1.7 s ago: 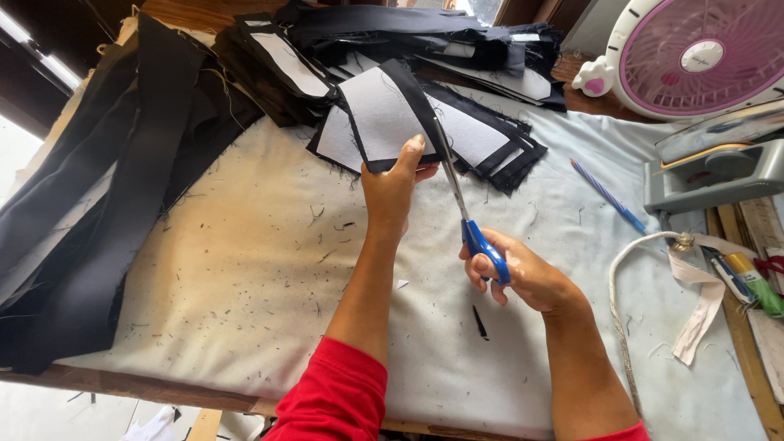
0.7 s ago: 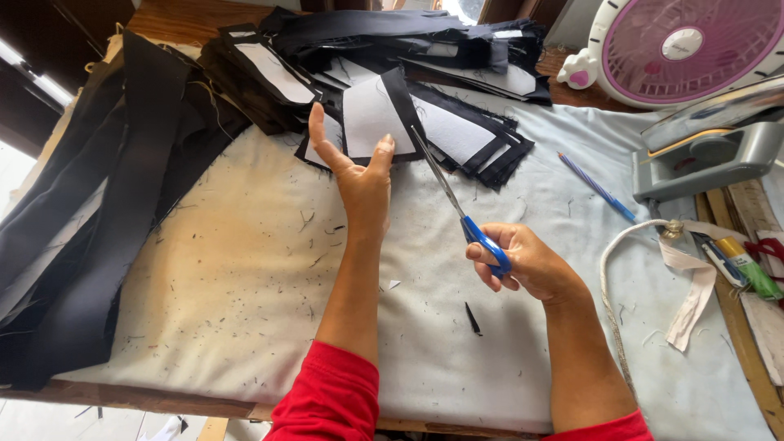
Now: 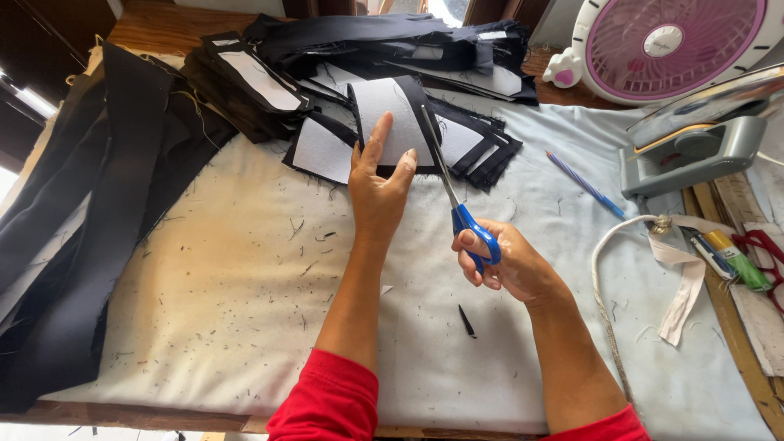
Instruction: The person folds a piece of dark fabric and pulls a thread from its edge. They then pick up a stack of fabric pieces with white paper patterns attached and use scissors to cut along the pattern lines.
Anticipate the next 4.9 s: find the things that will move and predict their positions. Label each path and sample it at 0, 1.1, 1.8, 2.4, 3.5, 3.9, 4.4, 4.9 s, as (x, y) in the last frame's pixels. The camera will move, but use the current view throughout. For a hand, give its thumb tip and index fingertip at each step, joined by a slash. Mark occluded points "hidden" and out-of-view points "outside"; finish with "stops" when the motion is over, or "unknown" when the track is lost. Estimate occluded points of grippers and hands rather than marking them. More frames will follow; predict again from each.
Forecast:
blue-handled scissors: (454, 203) (460, 203) (461, 206) (475, 230) (482, 254) (484, 255) (464, 219) (476, 230)
long dark fabric piece with white pattern: (380, 113) (396, 127) (394, 129) (394, 130) (404, 144) (402, 144) (408, 150) (409, 150)
left hand: (414, 163)/(388, 123) (415, 179)/(395, 119) (410, 168)/(395, 123) (422, 196)/(406, 120) (417, 187)/(401, 121) (416, 185)/(396, 120) (425, 184)/(396, 116) (429, 184)/(396, 117)
right hand: (461, 236)/(458, 256) (467, 232)/(462, 254) (463, 241)/(470, 260) (466, 232)/(462, 253) (464, 248)/(465, 263) (463, 253)/(476, 266) (460, 247)/(450, 251) (465, 248)/(459, 258)

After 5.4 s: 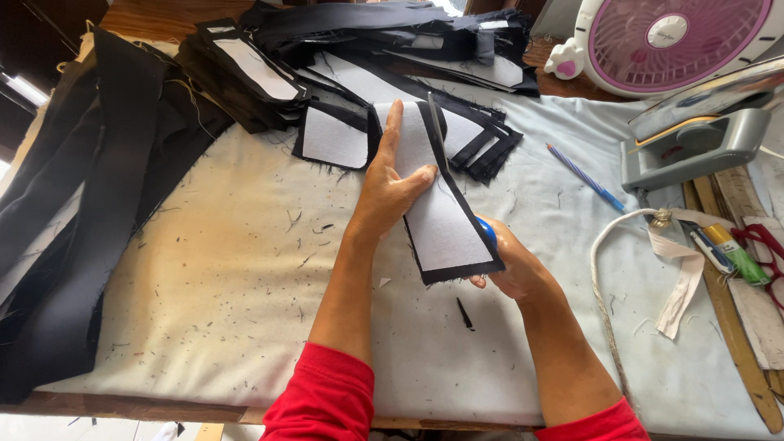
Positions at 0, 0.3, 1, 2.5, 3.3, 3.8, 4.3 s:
blue-handled scissors: (478, 222) (478, 221) (485, 225) (458, 204) (457, 205) (459, 204) (464, 193)
long dark fabric piece with white pattern: (412, 141) (411, 142) (410, 144) (419, 188) (421, 195) (422, 192) (434, 192)
left hand: (431, 175)/(398, 107) (432, 174)/(397, 107) (433, 173)/(393, 104) (426, 174)/(385, 104) (419, 163)/(383, 99) (422, 165)/(376, 98) (439, 172)/(401, 101)
right hand: (467, 238)/(453, 248) (468, 239)/(458, 249) (469, 234)/(463, 251) (463, 237)/(456, 246) (458, 232)/(460, 252) (466, 234)/(472, 258) (466, 219)/(472, 246)

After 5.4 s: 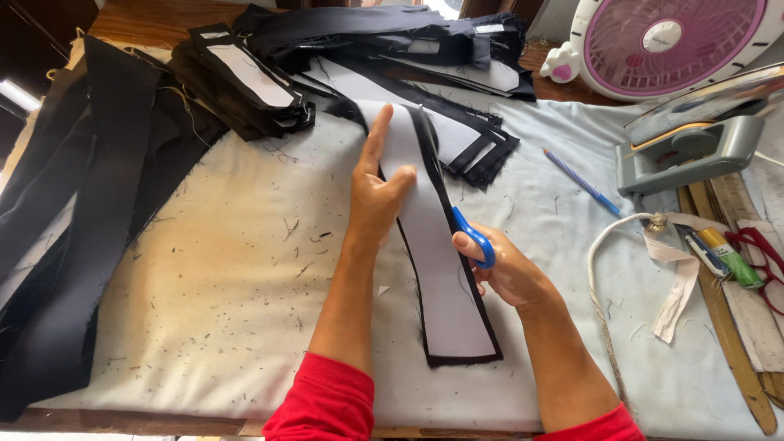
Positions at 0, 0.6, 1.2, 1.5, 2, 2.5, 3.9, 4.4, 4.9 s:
long dark fabric piece with white pattern: (424, 218) (423, 220) (430, 235) (428, 235) (426, 233) (433, 251) (439, 264) (441, 273) (441, 274)
left hand: (412, 176)/(388, 115) (417, 180)/(379, 112) (412, 174)/(378, 115) (425, 187)/(382, 110) (414, 170)/(373, 113) (421, 191)/(386, 112) (425, 183)/(388, 111) stops

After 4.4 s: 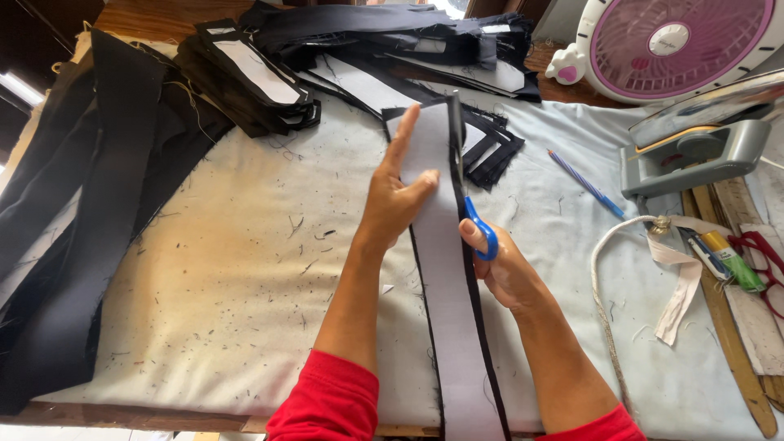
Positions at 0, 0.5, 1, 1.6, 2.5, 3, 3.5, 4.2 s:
blue-handled scissors: (467, 200) (467, 196) (479, 187) (473, 190) (502, 178) (555, 167) (606, 179) (589, 183)
long dark fabric piece with white pattern: (447, 272) (447, 273) (444, 276) (444, 277) (441, 286) (437, 285) (443, 285) (400, 195)
left hand: (434, 179)/(412, 113) (433, 180)/(411, 114) (442, 191)/(431, 121) (439, 188)/(428, 118) (441, 193)/(438, 124) (465, 222)/(460, 145) (493, 253)/(480, 213) (479, 284)/(500, 289)
right hand: (464, 227)/(466, 254) (462, 225)/(465, 250) (480, 212)/(467, 250) (471, 219)/(467, 247) (488, 207)/(479, 225) (505, 206)/(516, 202) (545, 199)/(555, 198) (525, 202)/(537, 202)

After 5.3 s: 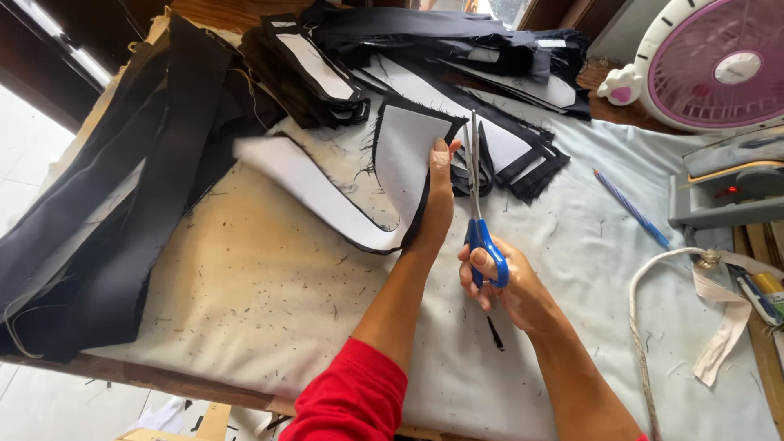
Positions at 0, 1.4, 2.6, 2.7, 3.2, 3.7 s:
blue-handled scissors: (477, 211) (493, 216) (488, 210) (490, 208) (488, 211) (484, 214)
long dark fabric piece with white pattern: (386, 233) (372, 227) (376, 210) stops
left hand: (453, 161)/(459, 153) (449, 155)/(463, 158) (473, 174)/(459, 172) (477, 175)/(469, 173) (472, 174)/(471, 174) (467, 169)/(466, 168)
right hand: (474, 255)/(463, 262) (490, 256)/(497, 272) (492, 254)/(479, 262) (494, 253)/(480, 261) (489, 253)/(480, 263) (480, 255)/(481, 270)

